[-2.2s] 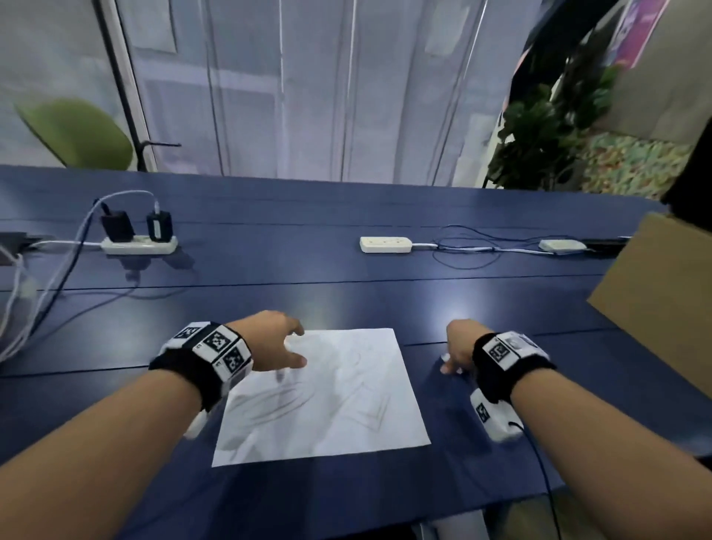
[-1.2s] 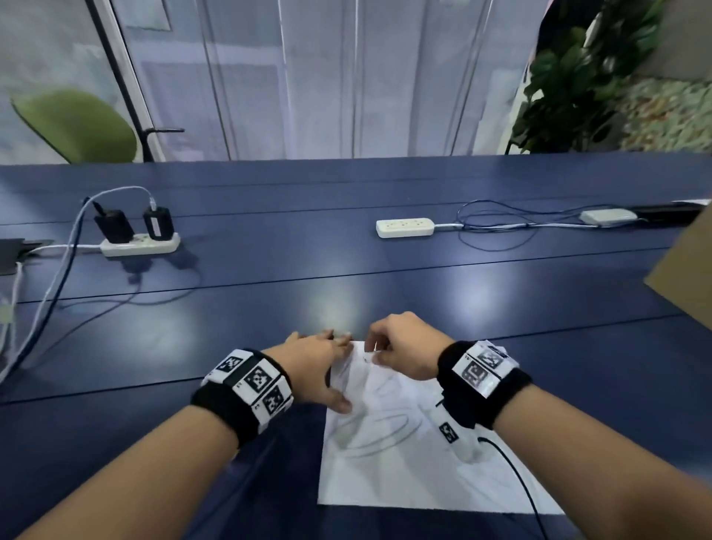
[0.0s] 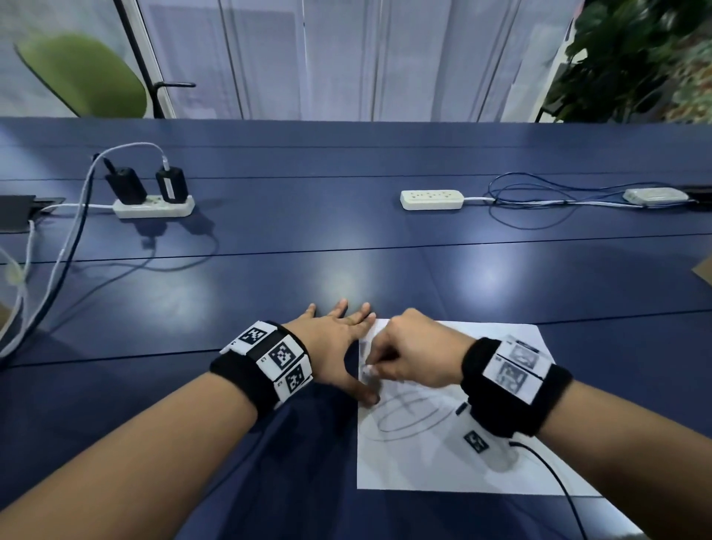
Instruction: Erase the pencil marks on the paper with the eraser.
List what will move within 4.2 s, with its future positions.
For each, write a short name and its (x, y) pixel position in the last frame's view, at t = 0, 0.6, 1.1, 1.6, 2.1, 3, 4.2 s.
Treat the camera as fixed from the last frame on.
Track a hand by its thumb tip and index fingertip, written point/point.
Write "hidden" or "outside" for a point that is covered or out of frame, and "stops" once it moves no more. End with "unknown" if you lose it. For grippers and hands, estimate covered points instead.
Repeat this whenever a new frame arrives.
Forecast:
small white eraser: (368, 370) (376, 337) (375, 374) (377, 353) (385, 325) (385, 331) (393, 331)
right hand: (376, 369)/(374, 373) (383, 339)/(381, 341) (382, 371)/(383, 375) (383, 352)/(382, 354) (390, 323)/(388, 326) (391, 332)/(388, 335) (397, 329)/(397, 334)

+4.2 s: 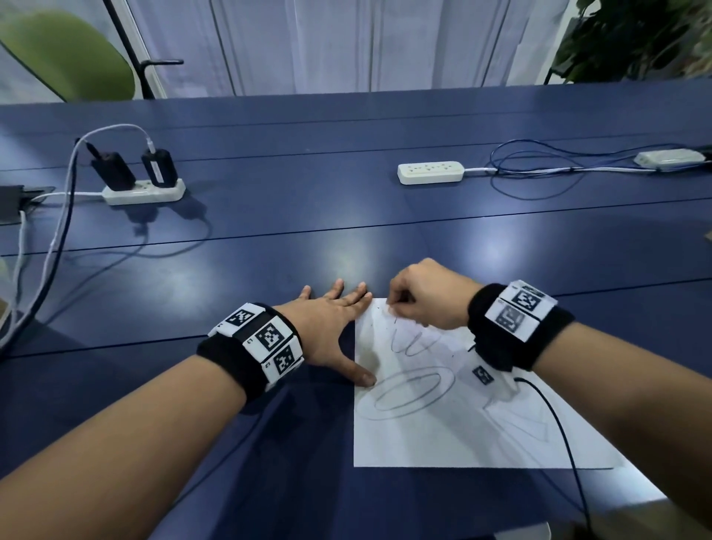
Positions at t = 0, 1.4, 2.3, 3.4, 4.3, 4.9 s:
small white eraser: (388, 310) (384, 351) (396, 318) (394, 344) (392, 319) (399, 322)
right hand: (393, 307)/(392, 312) (389, 349)/(394, 352) (399, 314)/(404, 320) (402, 338)/(409, 343) (397, 314)/(398, 321) (404, 320)/(407, 327)

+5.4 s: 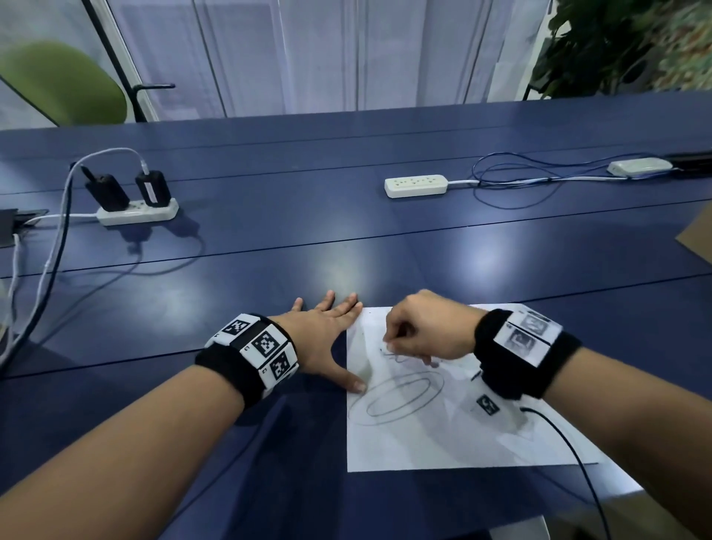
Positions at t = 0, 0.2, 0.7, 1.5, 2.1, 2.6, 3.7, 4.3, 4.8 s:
white paper with pencil sketches: (447, 385) (447, 385) (448, 419) (456, 429) (457, 425) (457, 425) (457, 425) (463, 455) (460, 433)
small white eraser: (387, 349) (395, 307) (384, 375) (393, 352) (388, 396) (390, 358) (386, 398) (413, 335) (403, 339)
left hand: (362, 392)/(360, 303) (362, 392)/(360, 303) (353, 430)/(353, 325) (386, 438)/(379, 329) (384, 436)/(379, 326) (385, 439)/(380, 326) (384, 438)/(379, 327) (378, 454)/(377, 324) (389, 439)/(385, 327)
right hand: (394, 341)/(400, 347) (396, 303)/(404, 311) (390, 370)/(394, 375) (397, 348)/(402, 357) (396, 388)/(402, 395) (395, 351)/(400, 359) (393, 389)/(404, 396) (410, 334)/(424, 340) (404, 336)/(412, 339)

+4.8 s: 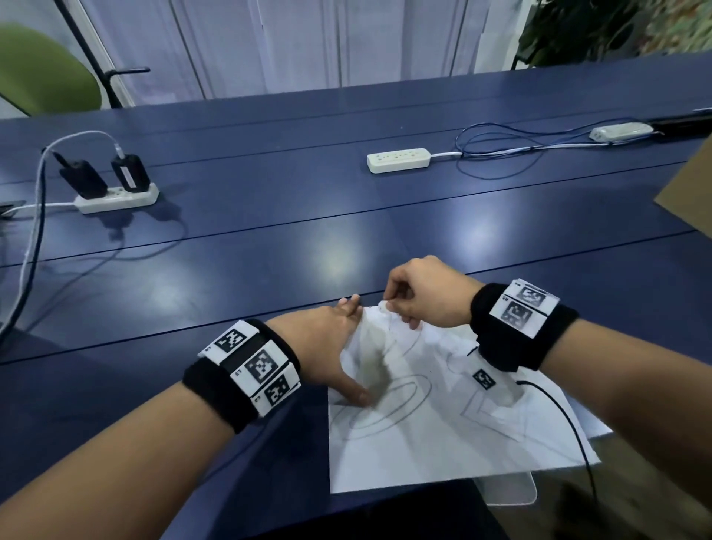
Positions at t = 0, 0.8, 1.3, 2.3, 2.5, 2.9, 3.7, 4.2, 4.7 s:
small white eraser: (385, 306) (380, 354) (390, 316) (383, 368) (394, 322) (398, 320) (397, 328) (390, 359) (388, 344)
right hand: (386, 303)/(394, 306) (387, 349)/(393, 355) (393, 312)/(398, 316) (391, 364)/(398, 366) (398, 313)/(403, 319) (401, 313)/(405, 318) (403, 322)/(407, 328) (399, 354)/(408, 357) (394, 336)/(397, 342)

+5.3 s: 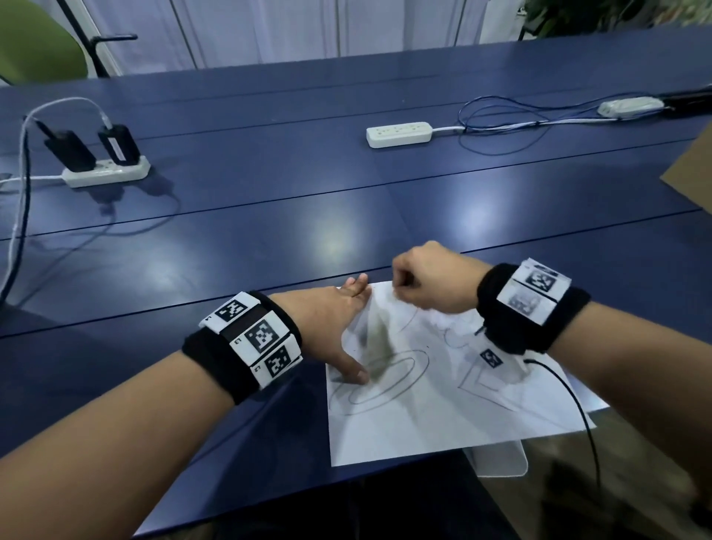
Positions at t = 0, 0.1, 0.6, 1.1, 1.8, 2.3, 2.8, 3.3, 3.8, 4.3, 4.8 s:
small white eraser: (396, 295) (385, 319) (390, 313) (398, 282) (394, 336) (408, 303) (419, 292) (407, 333) (413, 314) (418, 277) (395, 300)
right hand: (400, 290)/(405, 295) (393, 314)/(400, 315) (397, 308)/(401, 311) (404, 277)/(409, 283) (402, 330)/(408, 333) (412, 297)/(416, 301) (426, 286)/(431, 292) (416, 327)/(421, 329) (420, 306)/(427, 310) (421, 271)/(430, 274) (400, 292)/(408, 295)

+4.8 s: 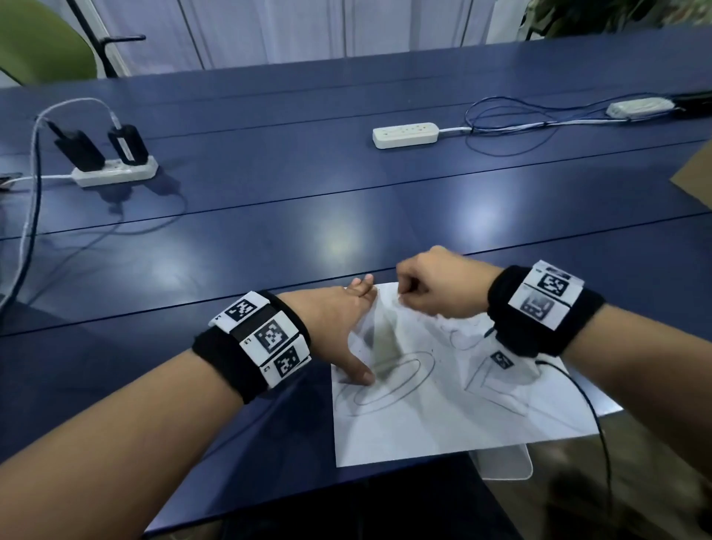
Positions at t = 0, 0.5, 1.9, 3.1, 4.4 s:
small white eraser: (400, 301) (404, 290) (405, 332) (437, 290) (435, 292)
right hand: (406, 293)/(414, 296) (408, 283)/(414, 287) (413, 325)/(420, 329) (444, 282)/(449, 291) (440, 286)/(447, 292)

